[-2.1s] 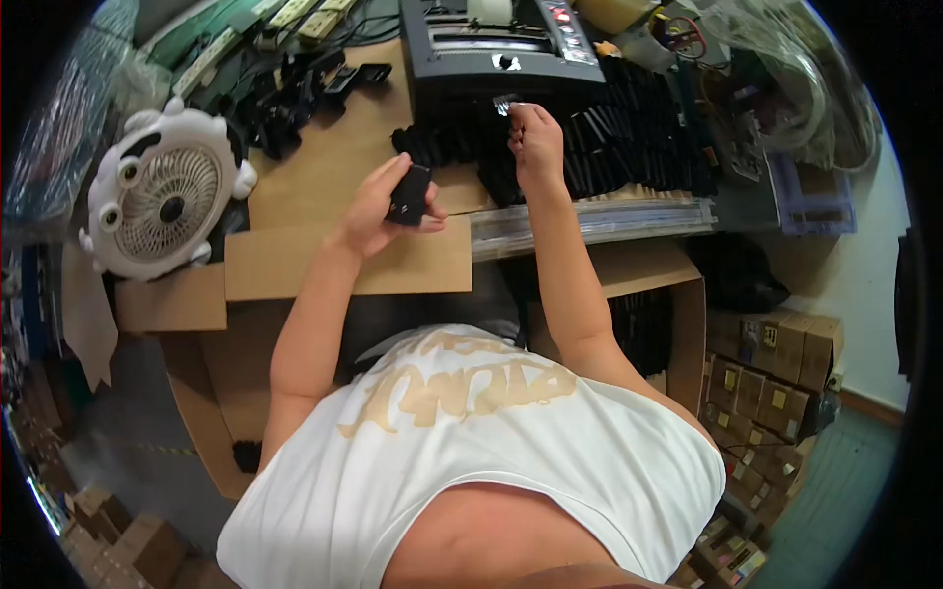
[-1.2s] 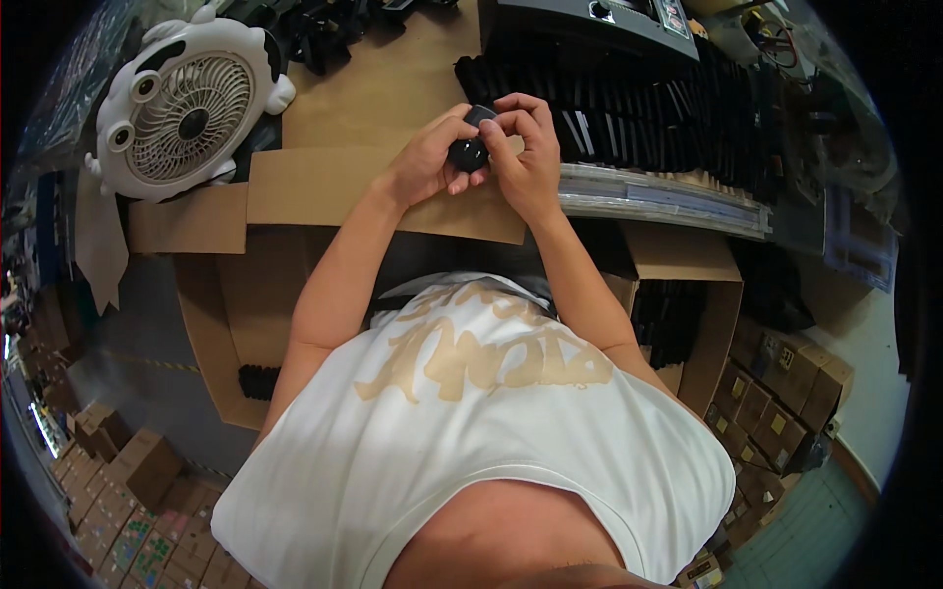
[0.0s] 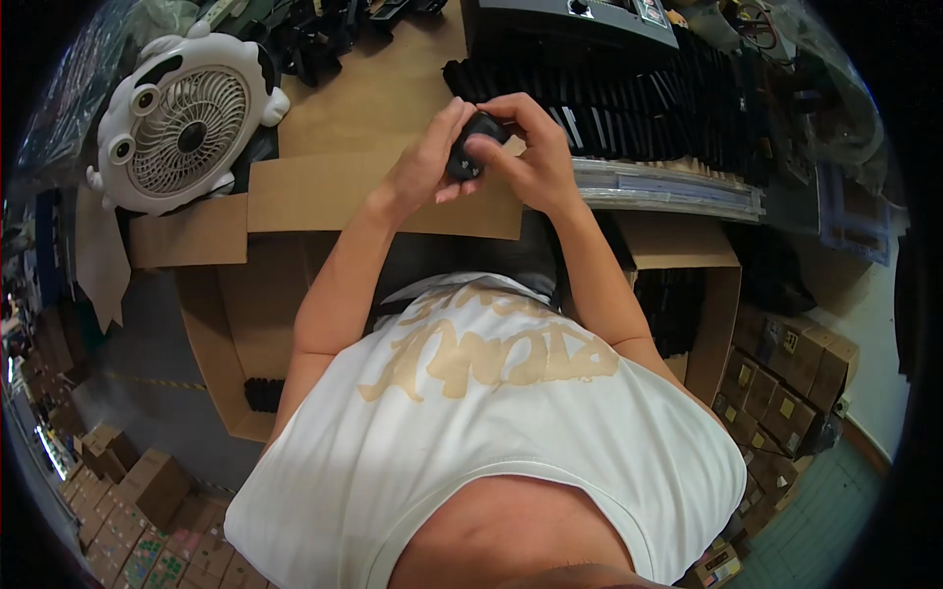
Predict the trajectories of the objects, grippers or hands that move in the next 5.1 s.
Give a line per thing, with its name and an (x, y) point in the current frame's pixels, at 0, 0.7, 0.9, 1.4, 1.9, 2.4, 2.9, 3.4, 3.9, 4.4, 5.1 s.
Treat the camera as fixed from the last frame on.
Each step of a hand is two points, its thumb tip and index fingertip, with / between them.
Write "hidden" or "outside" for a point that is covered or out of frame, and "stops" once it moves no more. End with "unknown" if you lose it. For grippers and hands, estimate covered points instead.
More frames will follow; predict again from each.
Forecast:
black plug-in charger: (473, 146) (523, 128) (532, 124) (535, 126) hidden hidden hidden hidden hidden hidden hidden
black plug-in charger: hidden hidden hidden hidden hidden (435, 78) (478, 119) (474, 120) (479, 122) (480, 121) (502, 104)
piece of clear film: hidden hidden hidden hidden hidden hidden (543, 59) (490, 100) (487, 102) (490, 106) hidden
left hand: (464, 107)/(505, 134) (510, 118)/(528, 106) (514, 112)/(521, 105) (513, 116)/(515, 107) (364, 24)/(365, 17) (437, 64)/(448, 62) (472, 93)/(492, 116) (473, 93)/(492, 112) (473, 121)/(490, 112) (471, 105)/(495, 110) (503, 97)/(516, 110)
right hand: (480, 136)/(479, 117) (538, 147)/(539, 137) (545, 146)/(549, 138) (554, 149)/(556, 142) (643, 75)/(654, 64) (650, 31)/(656, 29) (559, 62)/(553, 72) (490, 112)/(496, 118) (491, 117)/(501, 117) (487, 116)/(497, 97) (580, 93)/(573, 83)

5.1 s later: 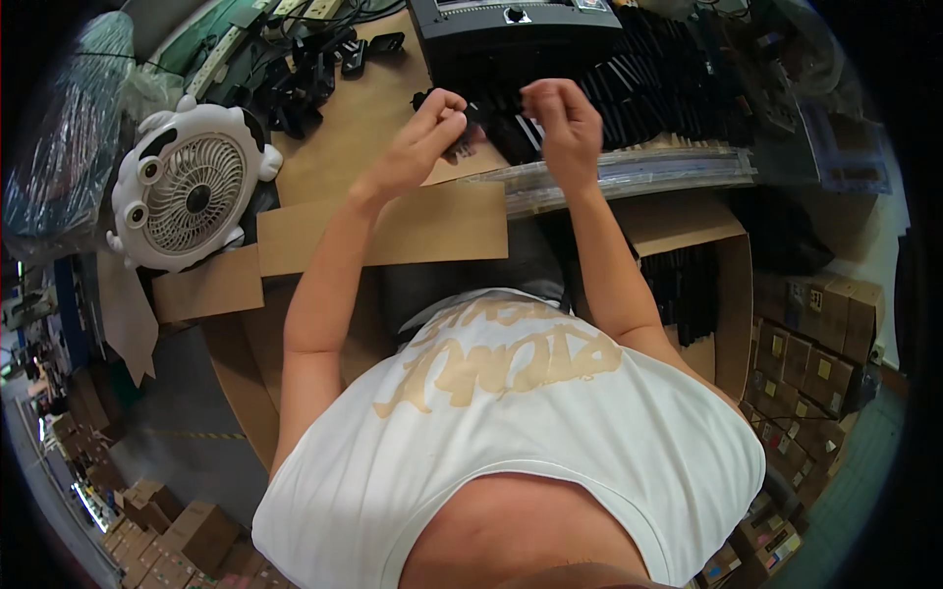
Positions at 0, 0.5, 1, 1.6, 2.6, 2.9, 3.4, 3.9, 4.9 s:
black plug-in charger: (463, 124) (502, 140) hidden hidden hidden hidden hidden hidden hidden
black plug-in charger: (386, 43) (386, 43) (386, 43) hidden (429, 156) (438, 150) (436, 155) stops
piece of clear film: hidden hidden hidden hidden hidden (498, 84) (451, 134) stops
left hand: (461, 117)/(478, 126) (481, 156)/(483, 150) (416, 90)/(424, 82) (373, 68)/(381, 45) (423, 159)/(435, 144) (431, 140)/(447, 140) (423, 141)/(445, 145) (437, 154)/(447, 151) (425, 149)/(444, 151)
right hand: (533, 95)/(525, 87) (545, 138)/(537, 132) (576, 125)/(568, 119) (573, 17)/(586, 5) (554, 52)/(548, 64) (514, 74)/(510, 83) (459, 142)/(465, 148) (454, 148)/(464, 151) (448, 151)/(448, 133)

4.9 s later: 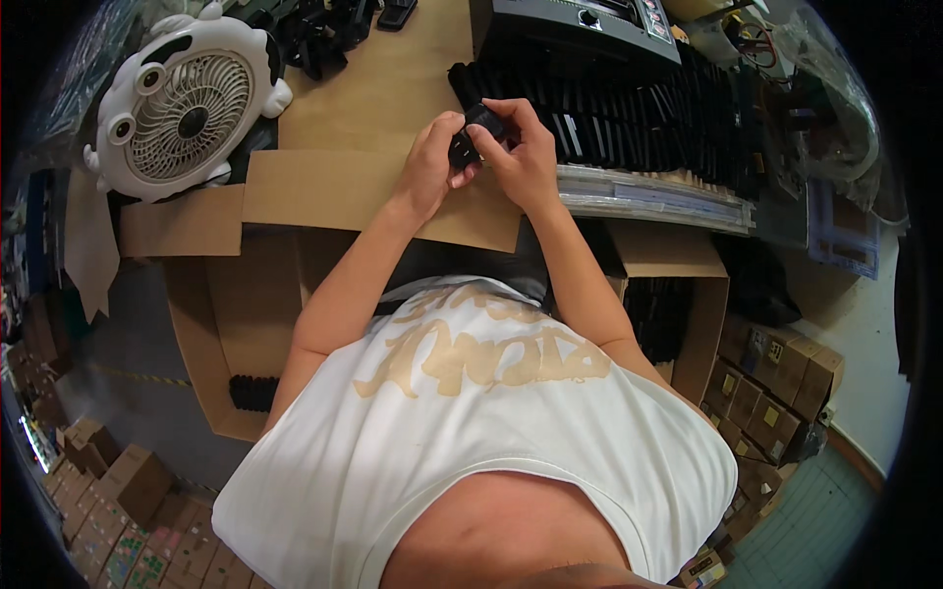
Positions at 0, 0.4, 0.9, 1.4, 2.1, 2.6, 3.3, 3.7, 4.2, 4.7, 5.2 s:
black plug-in charger: (474, 135) (491, 133) (509, 132) (504, 130) hidden hidden hidden hidden hidden hidden hidden
black plug-in charger: hidden hidden hidden hidden (422, 83) (473, 120) (471, 129) (476, 130) (482, 131) (498, 121) (480, 141)
piece of clear film: hidden hidden hidden hidden hidden (564, 56) (482, 106) (482, 109) (488, 114) hidden hidden
left hand: (458, 122)/(476, 129) (467, 121)/(481, 128) (458, 121)/(467, 112) (361, 42)/(343, 33) (394, 99)/(415, 86) (461, 106)/(488, 113) (466, 114)/(481, 123) (472, 129)/(487, 127) (472, 119)/(489, 126) (482, 122)/(494, 124) (461, 147)/(473, 145)
right hand: (479, 130)/(483, 112) (512, 119)/(509, 115) (515, 154)/(516, 151) (517, 152)/(512, 144) (650, 47)/(661, 44) (570, 60)/(562, 75) (483, 122)/(491, 125) (484, 125)/(498, 123) (478, 125)/(483, 107) (512, 114)/(503, 119) (495, 156)/(487, 149)

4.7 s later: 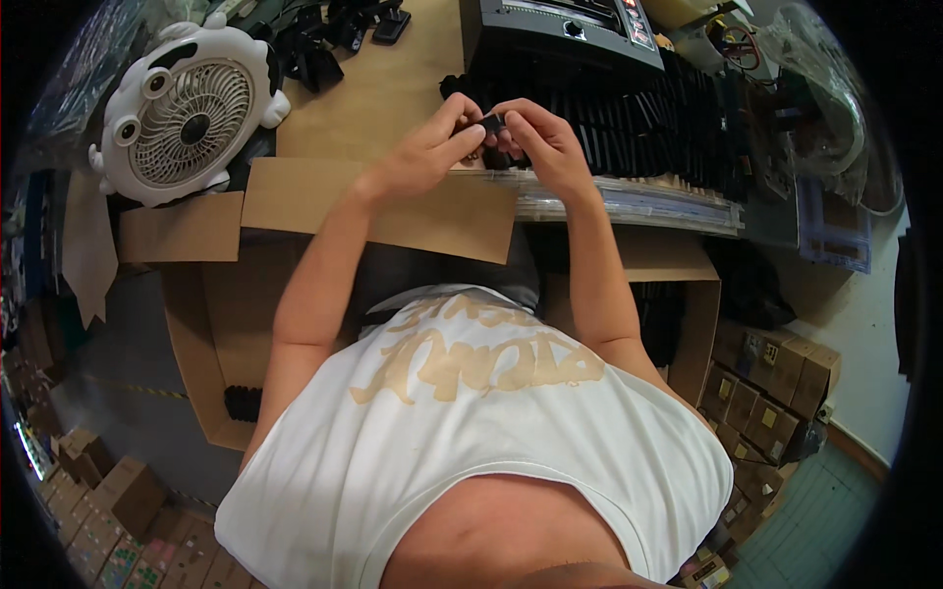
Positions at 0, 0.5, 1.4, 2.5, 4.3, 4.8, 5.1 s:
black plug-in charger: (488, 131) (471, 152) (485, 147) hidden hidden hidden hidden
black plug-in charger: hidden hidden (321, 69) (320, 61) (446, 141) (449, 142) (454, 144)
left hand: (472, 132)/(485, 134) (452, 158)/(465, 157) (473, 155)/(477, 155) (348, 92)/(345, 80) (442, 120)/(456, 133) (447, 139)/(458, 138) (444, 134)/(458, 135)
right hand: (502, 124)/(493, 129) (486, 166)/(478, 159) (567, 168)/(563, 166) (570, 162)/(572, 147) (462, 131)/(470, 138) (471, 132)/(482, 128) (456, 133)/(461, 118)

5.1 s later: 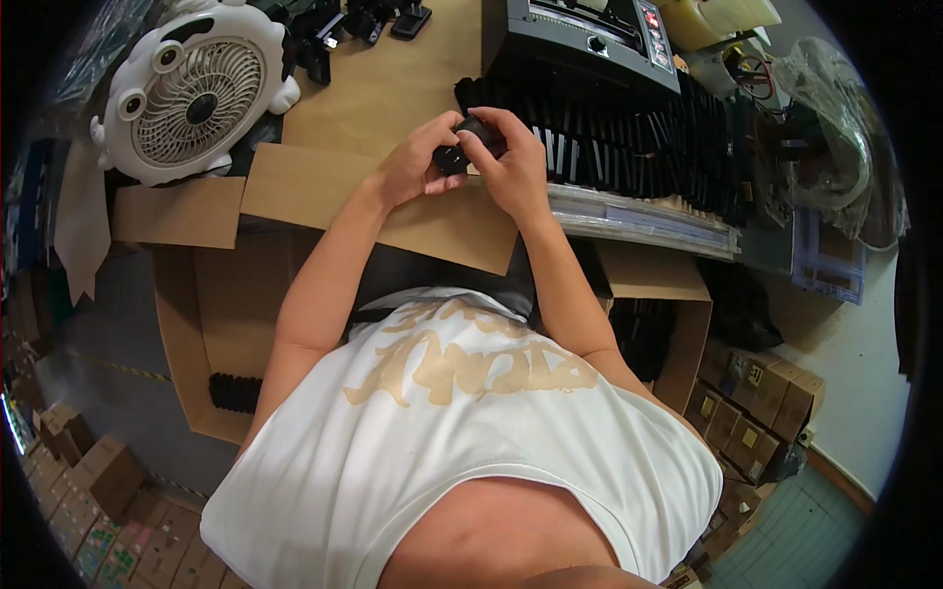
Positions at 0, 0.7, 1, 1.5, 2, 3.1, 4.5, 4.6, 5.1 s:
black plug-in charger: (467, 147) (443, 108) (459, 93) (474, 96) (462, 96) hidden hidden hidden hidden
black plug-in charger: (410, 22) (410, 22) (410, 22) (410, 22) (410, 22) (413, 60) (464, 126) stops
left hand: (456, 135)/(470, 137) (436, 111)/(450, 101) (439, 100)/(452, 97) (449, 95)/(452, 95) (448, 105)/(443, 101) (409, 72)/(424, 37) (454, 106)/(477, 102) (455, 107)/(478, 102) (459, 119)/(479, 102)
right hand: (469, 136)/(475, 121) (536, 139)/(521, 139) (532, 154)/(520, 156) (524, 161)/(514, 165) (520, 165)/(512, 169) (650, 70)/(653, 68) (484, 121)/(486, 128) stops

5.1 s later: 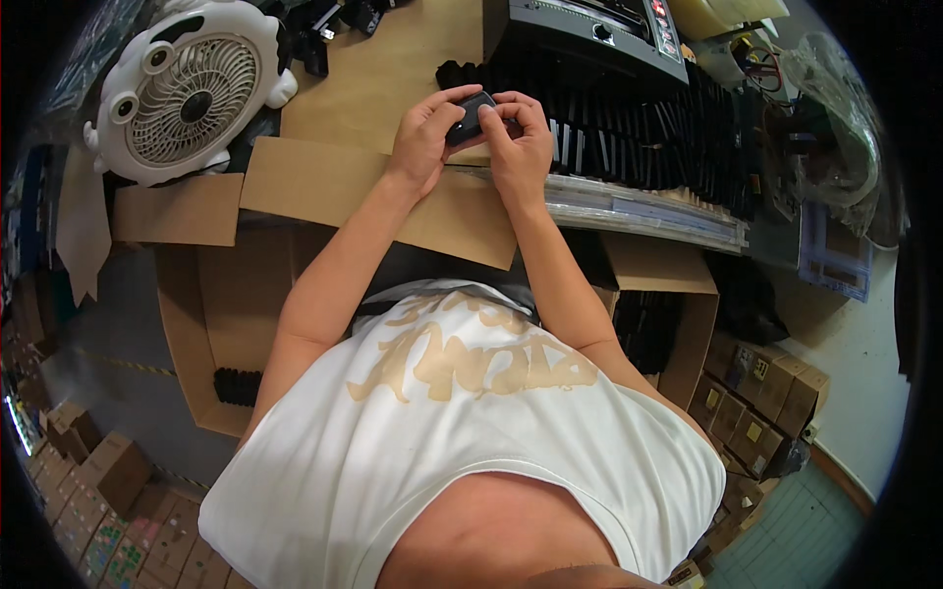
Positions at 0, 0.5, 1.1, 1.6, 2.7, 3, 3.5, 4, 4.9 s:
black plug-in charger: (469, 119) (471, 122) (476, 126) (477, 127) (445, 83) (445, 77) (443, 81) (449, 81) hidden
left hand: (461, 110)/(480, 92) (465, 118)/(479, 94) (462, 118)/(479, 96) (464, 112)/(486, 96) (424, 90)/(428, 88) (421, 92)/(430, 89) (417, 76)/(435, 58) (349, 59)/(351, 50) (447, 92)/(459, 94)
right hand: (484, 114)/(488, 120) (482, 117)/(489, 123) (472, 116)/(485, 93) (490, 110)/(498, 92) (540, 148)/(530, 140) (535, 151)/(525, 143) (536, 155)/(525, 146) (560, 150)/(550, 141) (636, 77)/(639, 83)

